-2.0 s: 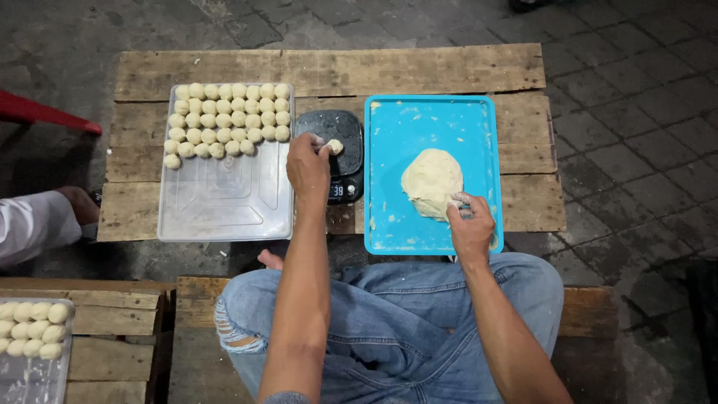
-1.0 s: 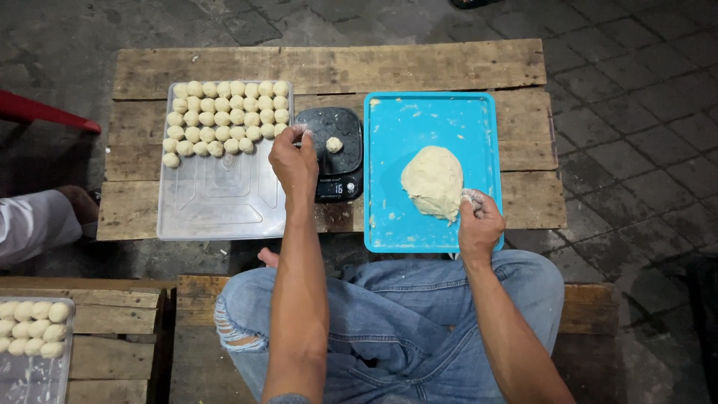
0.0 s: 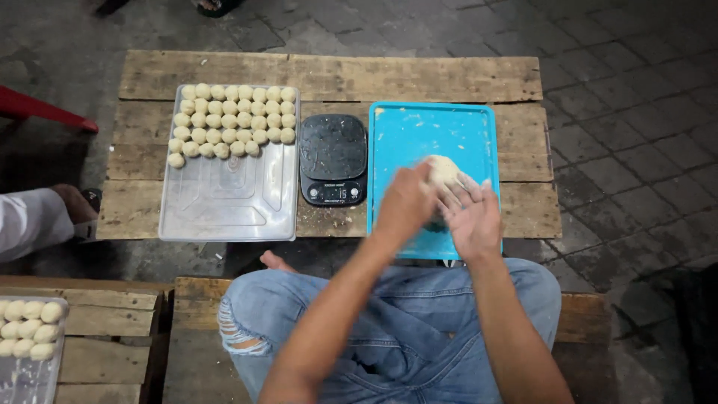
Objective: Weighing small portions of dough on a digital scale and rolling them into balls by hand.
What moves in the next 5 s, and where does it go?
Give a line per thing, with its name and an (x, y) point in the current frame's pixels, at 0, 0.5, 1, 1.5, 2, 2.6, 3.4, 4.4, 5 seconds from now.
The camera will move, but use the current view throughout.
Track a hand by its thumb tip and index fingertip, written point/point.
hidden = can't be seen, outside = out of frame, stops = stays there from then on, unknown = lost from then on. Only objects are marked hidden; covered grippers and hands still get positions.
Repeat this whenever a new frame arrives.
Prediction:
small dough ball: hidden hidden hidden hidden hidden hidden (248, 153) (266, 151) (271, 153)
left hand: (434, 185)/(429, 162) (434, 201)/(435, 176) (446, 203)/(456, 206) (429, 241)/(430, 200) (429, 196)/(437, 183) (440, 200)/(448, 204) (257, 163)/(250, 149) (270, 156)/(259, 137) (433, 244)/(428, 225)
right hand: (482, 184)/(460, 176) (440, 211)/(441, 185) (436, 210)/(440, 173) (429, 216)/(431, 171) (412, 211)/(409, 170) (421, 207)/(424, 160) (496, 197)/(491, 195) (488, 201)/(488, 197) (446, 231)/(470, 204)

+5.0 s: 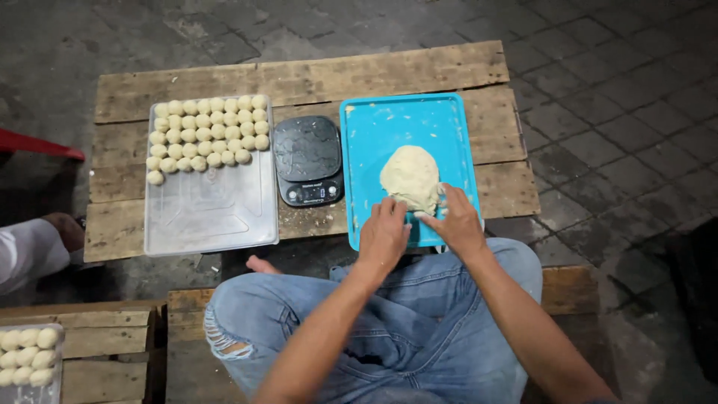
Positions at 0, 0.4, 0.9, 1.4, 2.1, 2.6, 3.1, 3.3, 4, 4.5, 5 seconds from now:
small dough ball: hidden hidden hidden hidden (441, 201) (440, 207) (445, 189) (417, 179) (388, 169) (383, 172) (385, 178)
left hand: (408, 228)/(401, 209) (409, 218)/(409, 198) (420, 203)/(434, 187) (426, 210)/(436, 191) (432, 201)/(436, 185) (423, 201)/(430, 186) (412, 211)/(418, 172) (418, 211)/(410, 172) (377, 169)/(374, 160) (388, 175)/(378, 162) (393, 179)/(386, 171)
right hand: (420, 214)/(441, 185) (422, 213)/(437, 186) (433, 201)/(438, 185) (435, 197)/(441, 190) (438, 204)/(446, 193) (443, 210)/(446, 200) (457, 191)/(453, 183) (448, 184)/(426, 177) (447, 163)/(410, 167) (439, 176)/(408, 153) (394, 193)/(401, 175)

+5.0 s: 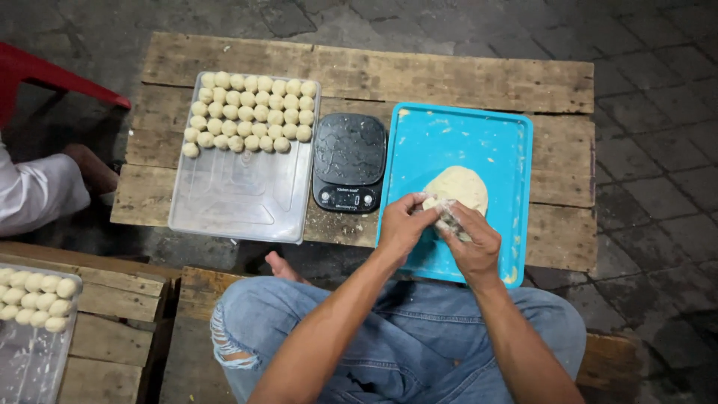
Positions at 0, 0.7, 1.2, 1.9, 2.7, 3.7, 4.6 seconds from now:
small dough ball: (433, 206) (412, 180) (348, 133) (348, 139) (347, 145) stops
left hand: (442, 210)/(435, 197) (417, 185)/(415, 176) (350, 137)/(342, 123) (345, 131)/(347, 128) (452, 255)/(452, 259) (453, 245)/(463, 238) (392, 161)/(392, 156)
right hand: (439, 225)/(452, 209) (472, 212)/(485, 189) (495, 199)/(502, 185) (504, 205)/(505, 197) (496, 228)/(497, 223) (482, 254)/(491, 242) (524, 232)/(510, 223)

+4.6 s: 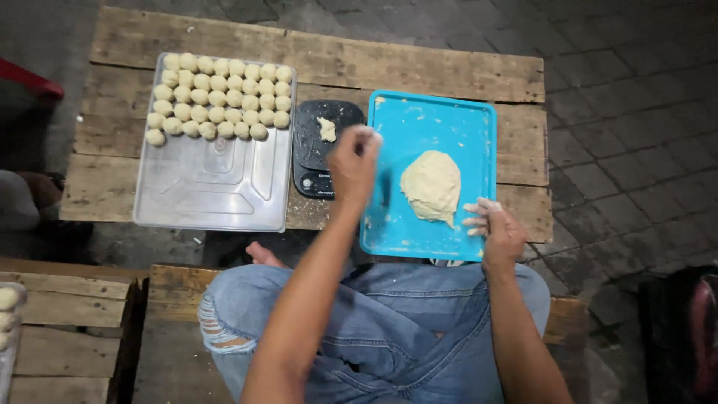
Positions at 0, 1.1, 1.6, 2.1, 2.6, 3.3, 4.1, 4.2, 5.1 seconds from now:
small dough ball: (326, 129) (326, 129) (326, 129) (349, 137) (376, 146) hidden hidden hidden (399, 212)
left hand: (377, 141)/(375, 137) (424, 241)/(427, 245) (422, 217)/(418, 218) (334, 137)/(329, 115) (380, 153)/(376, 138) (423, 170)/(443, 180) (422, 199)/(436, 196) (426, 197)/(441, 197) (387, 151)/(421, 151)
right hand: (497, 206)/(484, 198) (487, 194)/(479, 198) (485, 194)/(478, 199) (482, 194)/(476, 199) (483, 201)/(479, 193) (461, 192)/(472, 168) (389, 222)/(390, 174) (405, 208)/(410, 162) (410, 224)/(412, 157)

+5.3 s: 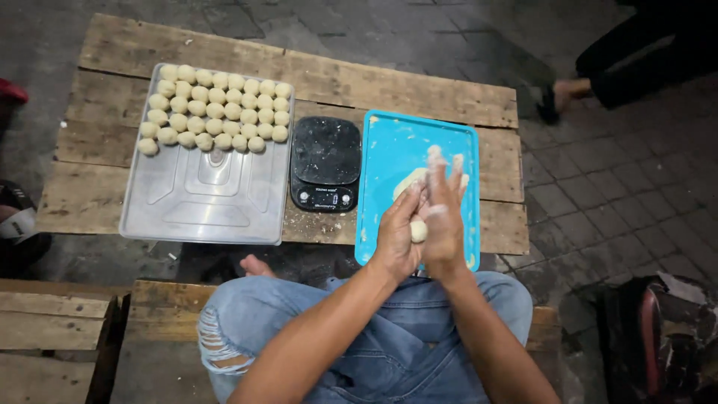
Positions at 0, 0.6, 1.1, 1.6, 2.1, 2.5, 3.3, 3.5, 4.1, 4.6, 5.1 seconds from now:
small dough ball: (417, 231) hidden hidden (303, 150) (277, 140) (281, 152) stops
left hand: (412, 188)/(423, 174) (404, 244)/(405, 185) (437, 245)/(438, 240) (315, 167)/(311, 148) (280, 154)/(278, 139) (283, 144)/(275, 134) (271, 157)/(266, 153) (276, 156)/(268, 150) (419, 261)/(419, 253) stops
right hand: (445, 200)/(438, 155) (403, 225)/(407, 183) (437, 247)/(444, 201) (484, 220)/(481, 205) (470, 217)/(466, 210) (476, 217)/(469, 210) (472, 217)/(470, 211) (466, 216)/(467, 211) (428, 238)/(454, 218) (440, 232)/(452, 219) (451, 236)/(461, 224)

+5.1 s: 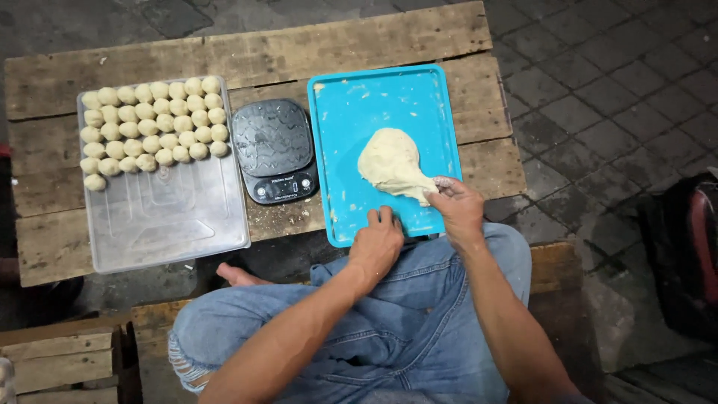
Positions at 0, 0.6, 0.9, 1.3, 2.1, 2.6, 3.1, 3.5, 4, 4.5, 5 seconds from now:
small rough dough piece: (427, 191) (409, 193) (393, 194) (390, 190) (382, 187) (369, 176) (288, 137) (275, 133) (259, 128) stops
left hand: (391, 229)/(389, 223) (412, 222)/(389, 189) (396, 206)/(390, 189) (378, 190)/(377, 179) (378, 181)/(377, 178) (380, 186)/(368, 166) (285, 146)/(276, 133) (283, 130)/(279, 121) (401, 214)/(397, 219) (373, 187)/(375, 190) (385, 201)/(382, 197)
right hand: (428, 196)/(436, 180) (428, 203)/(420, 180) (439, 208)/(402, 192) (413, 201)/(410, 182) (431, 197)/(442, 152) (435, 186)/(450, 154) (423, 185)/(425, 170) (423, 185)/(423, 173) (418, 185)/(418, 189) (422, 181)/(423, 185) (404, 208)/(422, 198)

